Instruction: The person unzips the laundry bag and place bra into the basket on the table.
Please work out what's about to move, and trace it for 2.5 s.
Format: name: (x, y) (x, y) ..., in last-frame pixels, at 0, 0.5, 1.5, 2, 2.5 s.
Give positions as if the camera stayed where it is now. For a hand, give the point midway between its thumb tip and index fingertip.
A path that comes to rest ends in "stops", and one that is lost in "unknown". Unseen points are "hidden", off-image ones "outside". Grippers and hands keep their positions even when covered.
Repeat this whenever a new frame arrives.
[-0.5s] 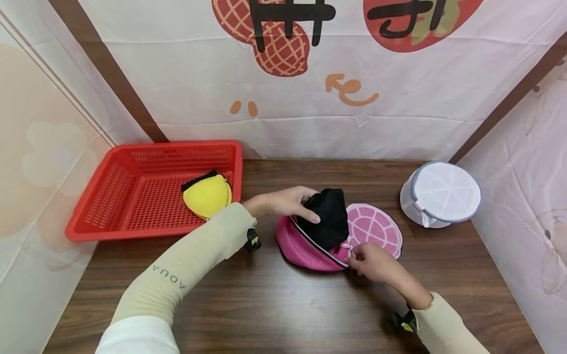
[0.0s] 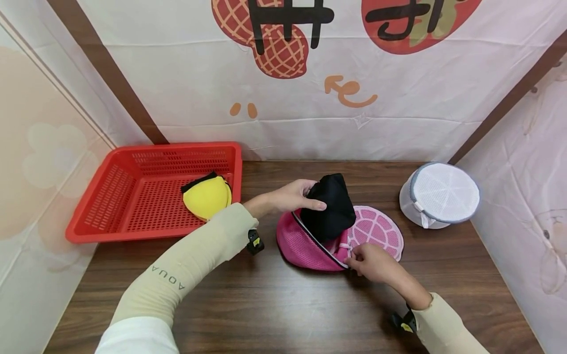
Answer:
black bra: (330, 207) (330, 193) (312, 169) (282, 165) (239, 159)
pink mesh laundry bag: (317, 249) (319, 243) (320, 237) stops
left hand: (316, 202) (315, 186) (294, 158) (263, 151) (221, 147)

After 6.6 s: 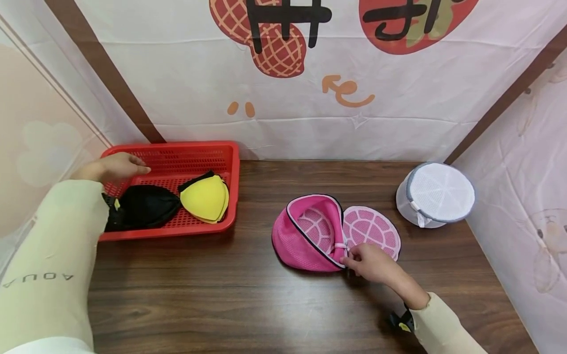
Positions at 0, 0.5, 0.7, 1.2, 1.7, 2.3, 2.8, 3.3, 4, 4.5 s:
pink mesh laundry bag: (316, 236) (317, 235) (316, 236) (316, 235) (317, 234) (318, 234) (317, 230) (315, 224) (311, 205) (310, 190)
left hand: (135, 169) (153, 158) (156, 159) (177, 172) (220, 205) (263, 246) (276, 241) (276, 233) (275, 213) (274, 197)
right hand: (334, 265) (335, 262) (333, 259) (333, 257) (332, 253) (327, 253) (326, 249) (322, 242) (318, 218) (316, 204)

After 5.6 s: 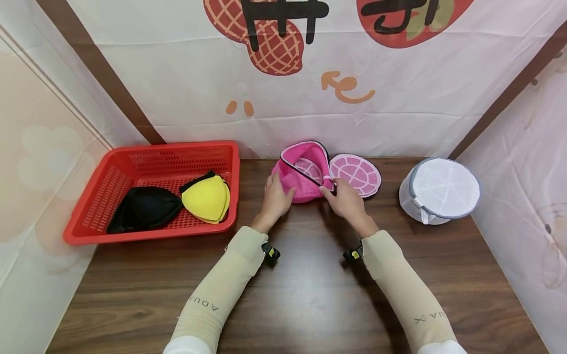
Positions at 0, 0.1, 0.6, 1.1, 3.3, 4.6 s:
white mesh laundry bag with gray trim: (440, 192) (440, 192) (440, 192) (440, 192) hidden (358, 227)
left hand: (275, 179) (275, 179) (274, 178) (273, 180) (274, 182) (288, 216)
right hand: (314, 186) (316, 186) (334, 180) (370, 166) unknown

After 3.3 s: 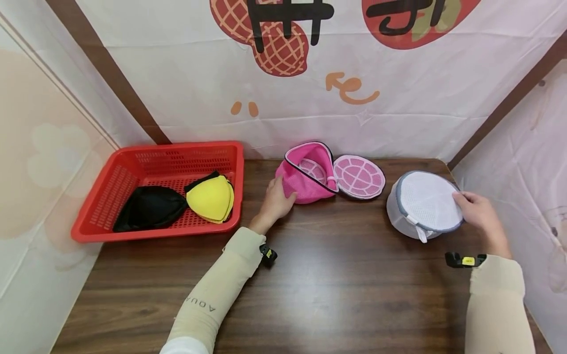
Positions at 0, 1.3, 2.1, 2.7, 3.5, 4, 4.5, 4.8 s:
white mesh laundry bag with gray trim: hidden (362, 228) (331, 233) stops
left hand: (278, 183) (292, 217) (307, 259) stops

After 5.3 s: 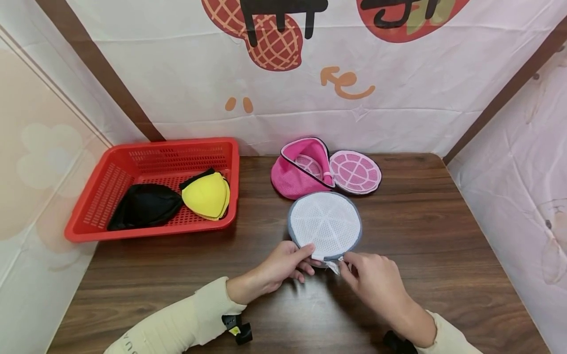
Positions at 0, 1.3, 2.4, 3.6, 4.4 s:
right hand: (335, 269) (332, 272) (341, 271) (361, 249) (362, 242)

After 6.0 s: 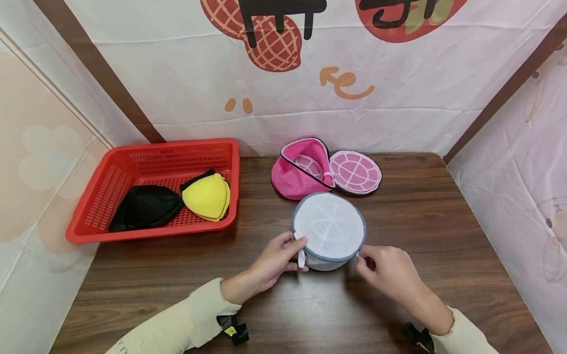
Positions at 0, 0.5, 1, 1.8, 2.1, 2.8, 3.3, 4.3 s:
left hand: (295, 241) (291, 244) (299, 254) (309, 261) stops
right hand: (354, 262) (347, 268) (344, 269) (330, 271) (327, 271) (327, 270) (330, 270) (352, 261)

